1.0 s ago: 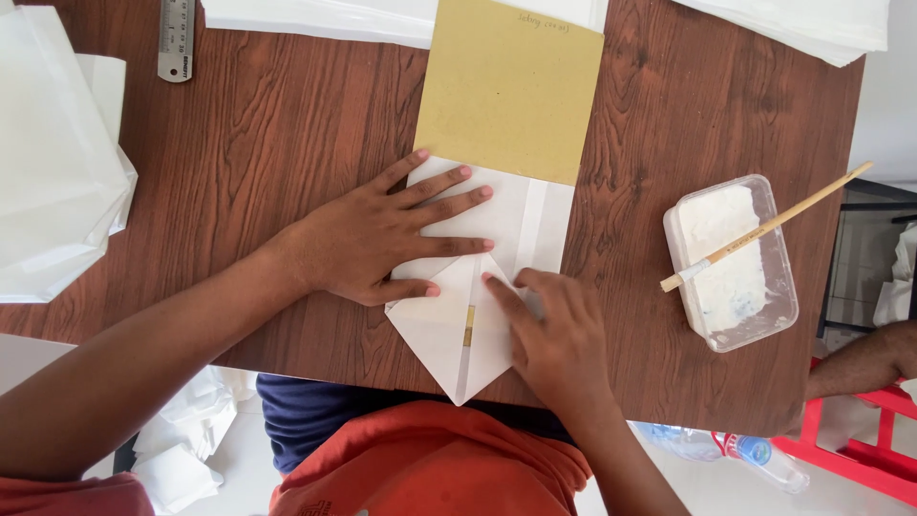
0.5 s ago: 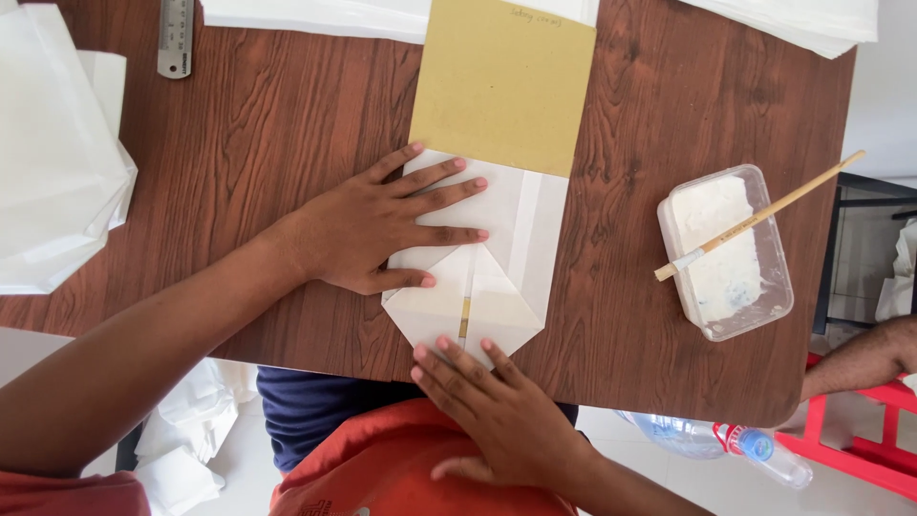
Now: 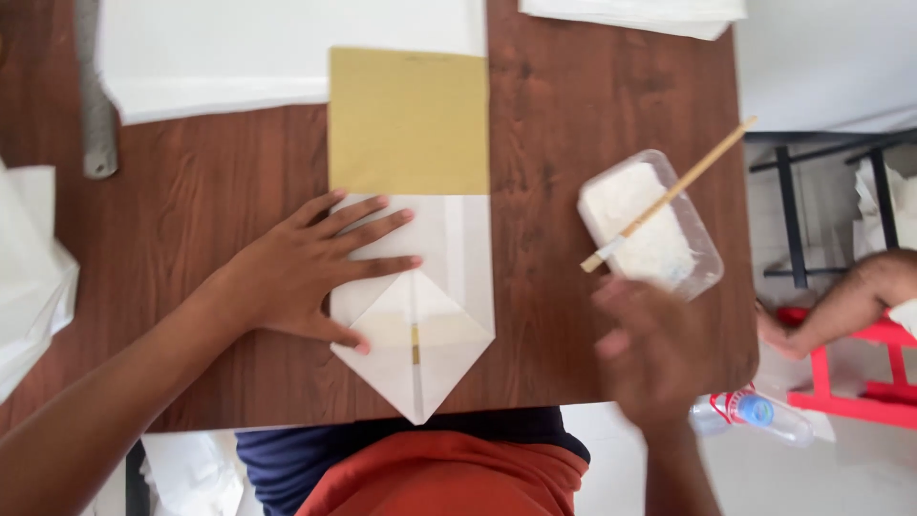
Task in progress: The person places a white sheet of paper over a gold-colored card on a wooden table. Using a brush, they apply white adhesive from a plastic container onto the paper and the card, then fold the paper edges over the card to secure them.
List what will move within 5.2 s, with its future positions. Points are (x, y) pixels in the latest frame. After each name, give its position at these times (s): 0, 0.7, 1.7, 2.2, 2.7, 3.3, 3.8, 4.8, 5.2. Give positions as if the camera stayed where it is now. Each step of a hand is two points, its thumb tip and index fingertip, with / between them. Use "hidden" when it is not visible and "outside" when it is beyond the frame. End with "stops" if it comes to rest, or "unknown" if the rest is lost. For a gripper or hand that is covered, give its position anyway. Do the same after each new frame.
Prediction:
long wooden glue brush: (669, 195) (712, 179) (913, 178) (895, 181) (870, 185) (826, 176) (581, 204) (554, 333) (558, 334)
left hand: (368, 350)/(418, 259) (394, 341)/(433, 254) (398, 326)/(435, 251) (399, 326)/(434, 252) (400, 326)/(436, 251) (392, 311)/(425, 254) (376, 330)/(412, 258) (374, 349)/(412, 254) (375, 347)/(412, 254)
right hand: (607, 343)/(603, 299) (756, 135)/(740, 161) outside/(883, 180) outside/(875, 183) outside/(876, 179) (880, 159)/(871, 165) (641, 174)/(622, 194) (556, 341)/(553, 339) (551, 342)/(545, 341)

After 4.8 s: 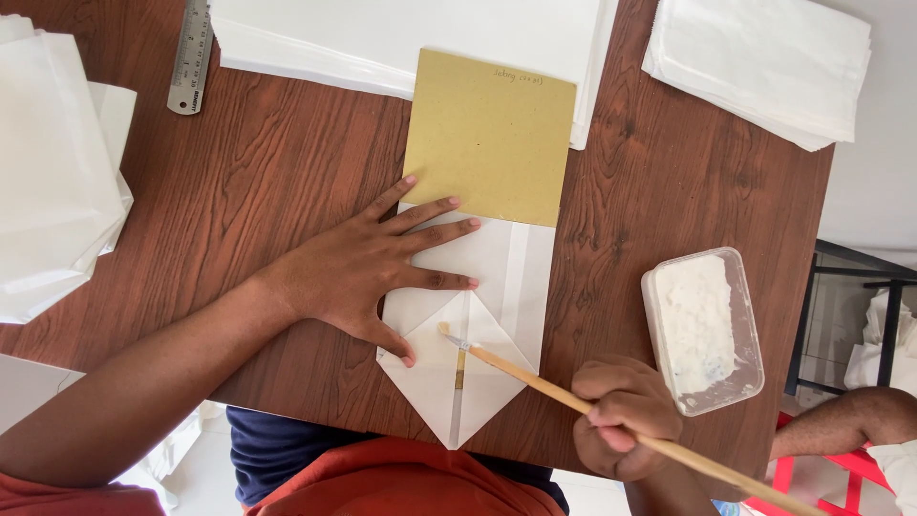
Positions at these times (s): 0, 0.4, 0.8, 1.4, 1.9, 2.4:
long wooden glue brush: (619, 423) (620, 423) (639, 370) (624, 422) (626, 428) (680, 408)
right hand: (624, 436)/(606, 421) (616, 433)/(595, 419) (645, 377)/(628, 366) (627, 423)/(611, 411) (632, 440)/(605, 421) (716, 422)/(699, 408)

